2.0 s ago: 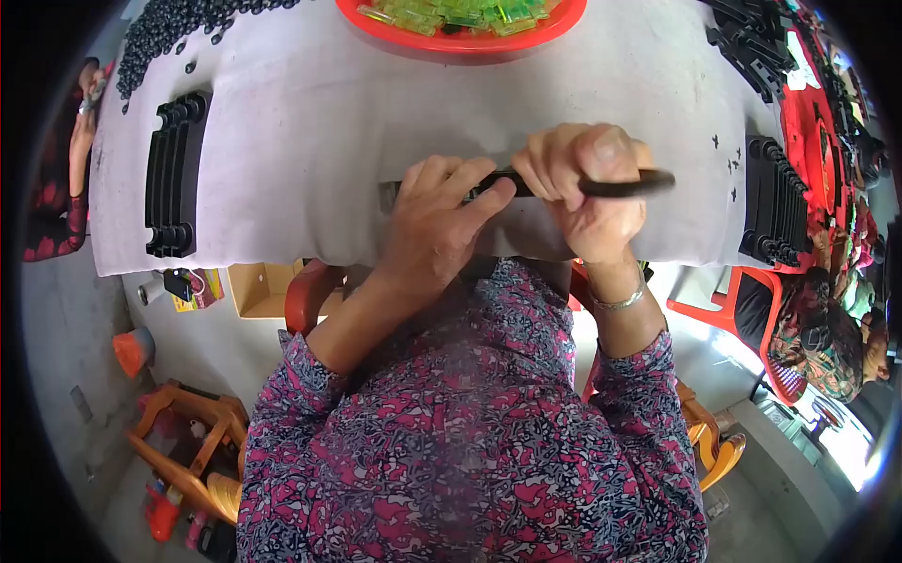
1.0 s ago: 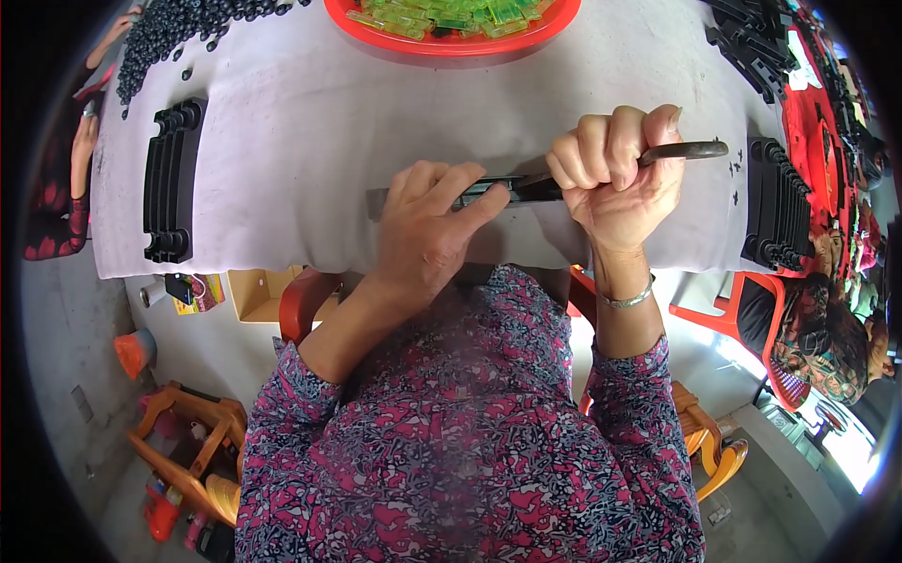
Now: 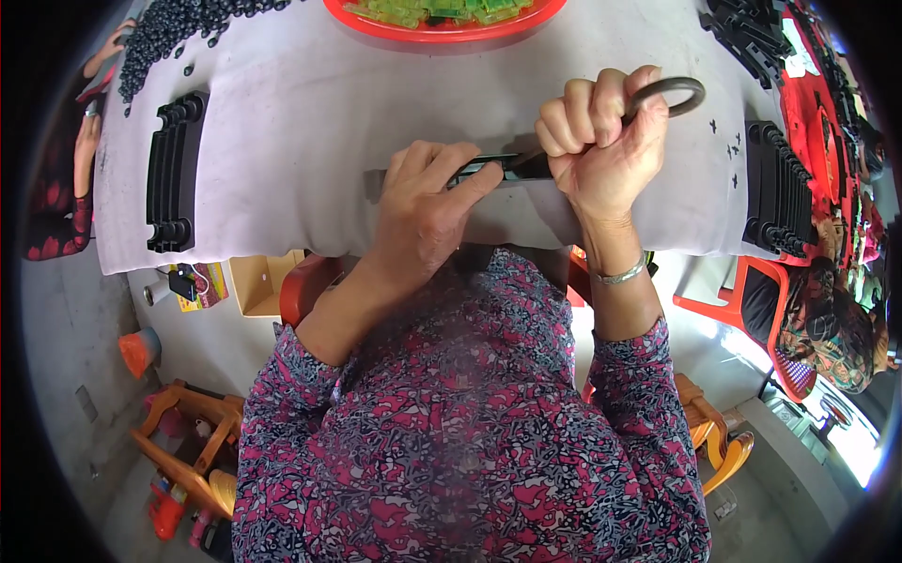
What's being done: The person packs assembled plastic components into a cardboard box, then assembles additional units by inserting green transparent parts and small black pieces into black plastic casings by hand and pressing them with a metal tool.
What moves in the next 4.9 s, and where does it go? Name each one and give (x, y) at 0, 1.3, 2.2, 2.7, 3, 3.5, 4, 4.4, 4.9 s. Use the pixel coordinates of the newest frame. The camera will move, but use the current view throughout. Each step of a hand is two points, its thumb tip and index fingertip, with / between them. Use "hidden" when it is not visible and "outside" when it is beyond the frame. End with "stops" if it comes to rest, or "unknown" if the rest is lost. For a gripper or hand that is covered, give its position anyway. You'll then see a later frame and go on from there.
metal rod tool with ring handle: (620, 118) (638, 93) stops
black plastic casing: (482, 172) (482, 171) (482, 167) (462, 167) (469, 169) (470, 171) (298, 169) (203, 162) hidden
left hand: (467, 189)/(493, 169) (460, 190)/(460, 153) (464, 186)/(462, 149) (458, 181)/(465, 121) (461, 188)/(472, 124) (471, 186)/(479, 122) (300, 205)/(270, 180) (220, 182)/(185, 174) (217, 179)/(158, 180)
right hand: (672, 76)/(612, 123) (512, 212)/(527, 173) (517, 215)/(533, 154) (499, 188)/(480, 172) (492, 193)/(480, 181) (503, 191)/(488, 179) (549, 139)/(554, 135) (508, 150)/(512, 144) (512, 144)/(515, 138)

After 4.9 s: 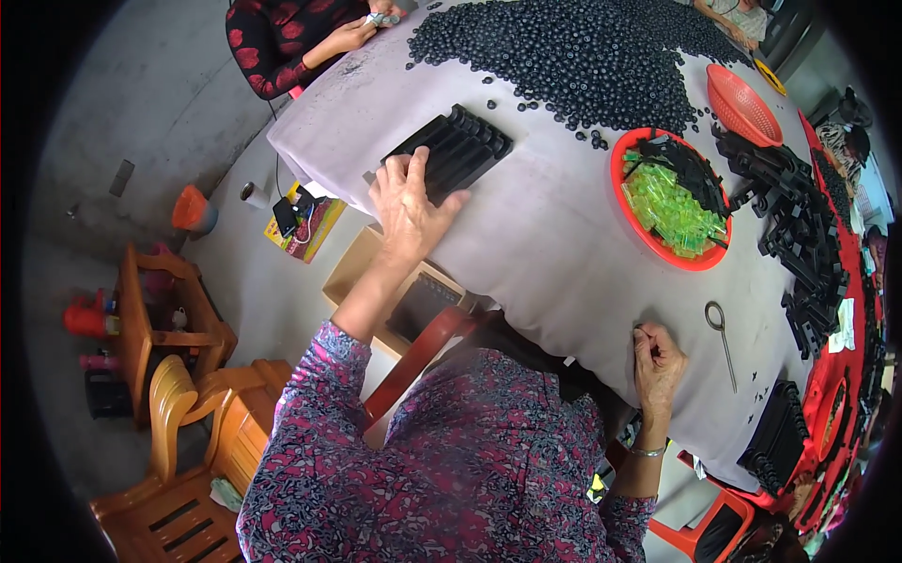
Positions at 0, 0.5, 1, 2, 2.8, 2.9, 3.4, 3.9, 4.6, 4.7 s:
stack of assembled black plastic casings: (444, 152) (444, 162) (449, 159) (376, 270) (397, 289) (395, 287) (404, 291) (407, 290) hidden hidden
left hand: (453, 197)/(422, 148) (449, 180)/(433, 131) (467, 168)/(430, 135) (389, 291)/(361, 268) (409, 300)/(397, 297) (405, 302)/(383, 284) (410, 304)/(392, 289) (417, 315)/(401, 296) (366, 269)/(355, 263) (351, 258)/(339, 249)
right hand: (638, 333)/(642, 331) (638, 335)/(643, 334) (651, 332)/(653, 333) (463, 301)/(455, 236) (478, 316)/(476, 255) (477, 320)/(479, 256) (479, 320)/(479, 258) (482, 310)/(479, 253) (464, 279)/(464, 242) (476, 281)/(478, 245)

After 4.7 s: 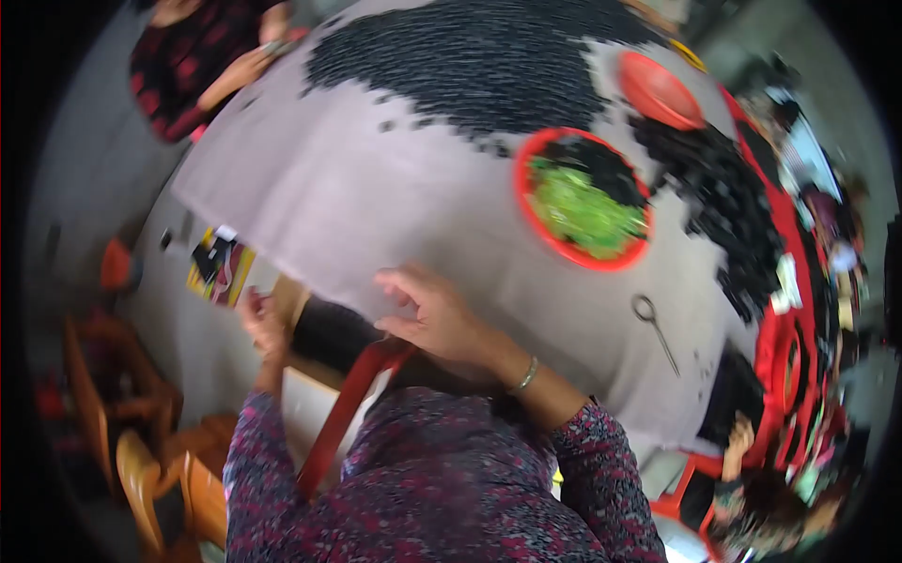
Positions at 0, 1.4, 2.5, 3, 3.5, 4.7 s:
black plastic casing: hidden (694, 270) (559, 315) (557, 315) (571, 330) (560, 337)
green transparent vial: hidden hidden hidden hidden (605, 239) (569, 338)
left hand: (270, 297)/(258, 290) (514, 322)/(522, 308) (524, 315)/(533, 289) (526, 317)/(535, 289) (541, 332)/(552, 305) (541, 348)/(553, 322)
right hand: (389, 318)/(385, 281) (702, 303)/(692, 312) (608, 335)/(617, 320) (598, 243)/(611, 235) (604, 242)/(609, 239) (580, 341)/(588, 341)

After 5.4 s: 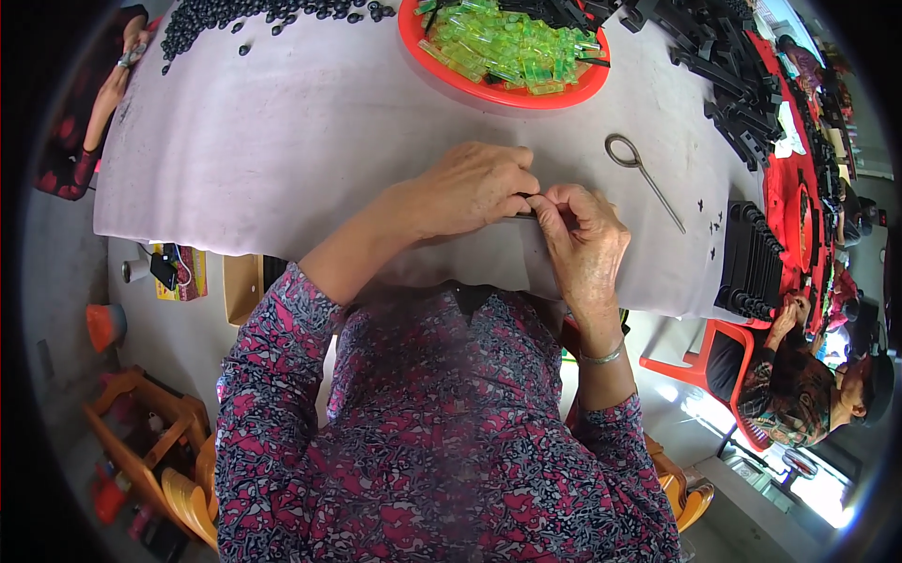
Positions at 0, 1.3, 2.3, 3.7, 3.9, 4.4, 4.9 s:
left hand: (524, 206)/(514, 199) (490, 228)/(502, 186) (492, 227)/(508, 184) (415, 125)/(404, 177) (423, 128)/(406, 178) (431, 130)/(405, 174) (437, 132)/(410, 174)
right hand: (534, 199)/(548, 202) (530, 235)/(521, 207) (575, 225)/(578, 210) (596, 60)/(609, 61) (593, 59)/(609, 62) (589, 61)/(598, 59) (582, 67)/(589, 63)

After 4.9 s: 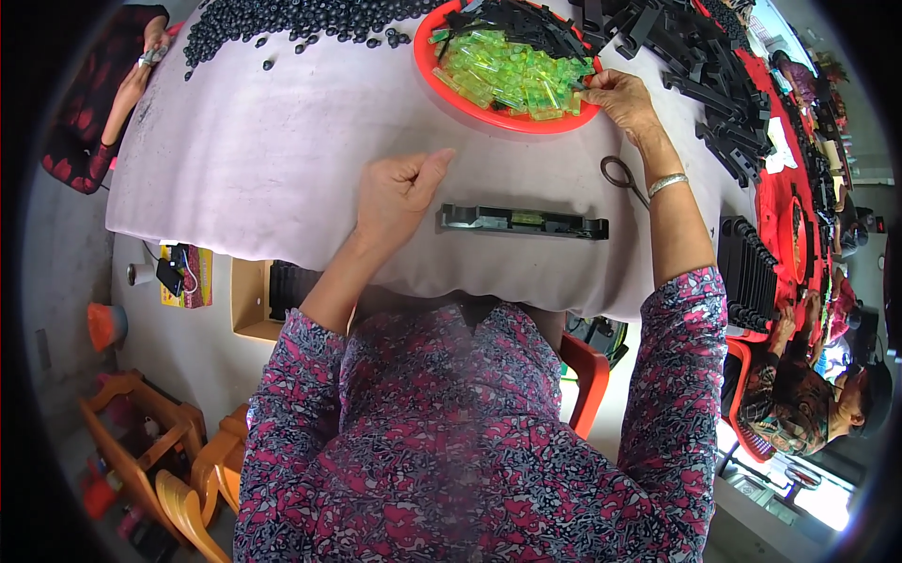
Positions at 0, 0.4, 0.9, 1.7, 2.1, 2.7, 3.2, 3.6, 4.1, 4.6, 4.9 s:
small black plastic strip: (582, 89) (586, 114) (544, 176) (553, 217) (529, 224) (527, 226) (532, 228) (536, 228) hidden hidden hidden
left hand: (445, 154)/(420, 192) (451, 150)/(427, 171) (535, 183)/(542, 178) (511, 234)/(521, 193) (504, 247)/(511, 216) (506, 245)/(513, 210) (502, 249)/(518, 233) (498, 250)/(514, 234) (496, 248)/(511, 231) (491, 253)/(506, 235) (490, 255)/(506, 236)
right hand: (578, 93)/(585, 89) (595, 130)/(602, 128) (556, 186)/(559, 176) (571, 213)/(573, 211) (548, 223)/(552, 222) (549, 222)/(566, 216) (552, 225)/(562, 210) (561, 228)/(565, 214) (536, 260)/(531, 231) (534, 254)/(526, 233) (529, 253)/(527, 241)

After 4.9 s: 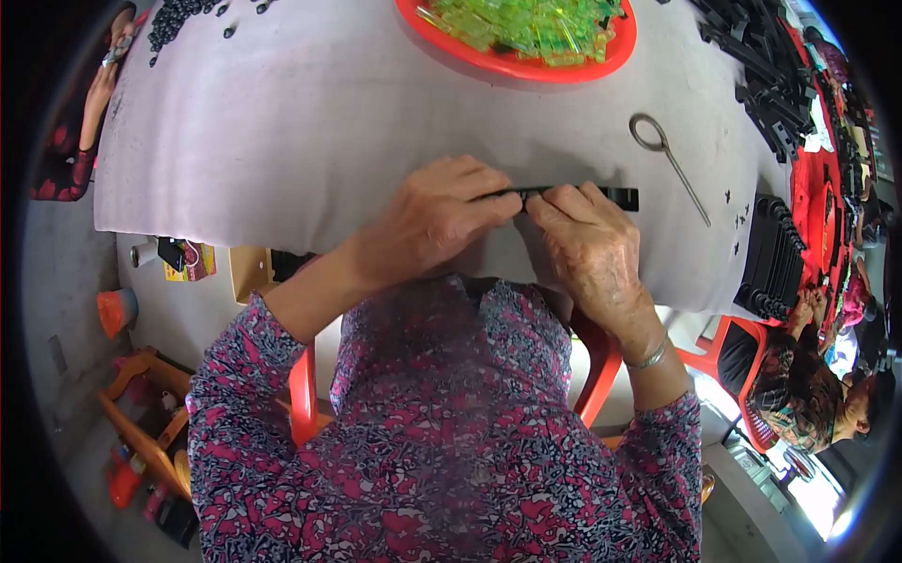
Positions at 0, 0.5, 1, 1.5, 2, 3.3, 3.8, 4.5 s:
metal rod tool with ring handle: (671, 160) (671, 160) (671, 160) (657, 146) (740, 213) (675, 191) (663, 169) (675, 145)
black plastic casing: (530, 197) (529, 192) (548, 196) (555, 197) (555, 195) (564, 196) stops
left hand: (495, 226)/(514, 206) (498, 218)/(516, 202) (540, 192)/(555, 175) (542, 191)/(548, 176) (544, 192)/(551, 181) (551, 193)/(562, 175) (585, 193)/(587, 180) (600, 187)/(595, 184)
right hand: (542, 226)/(540, 213) (544, 224)/(536, 207) (602, 205)/(601, 184) (635, 140)/(660, 118) (797, 186)/(747, 166) (737, 138)/(682, 193) (702, 109)/(666, 170) (732, 114)/(684, 156)

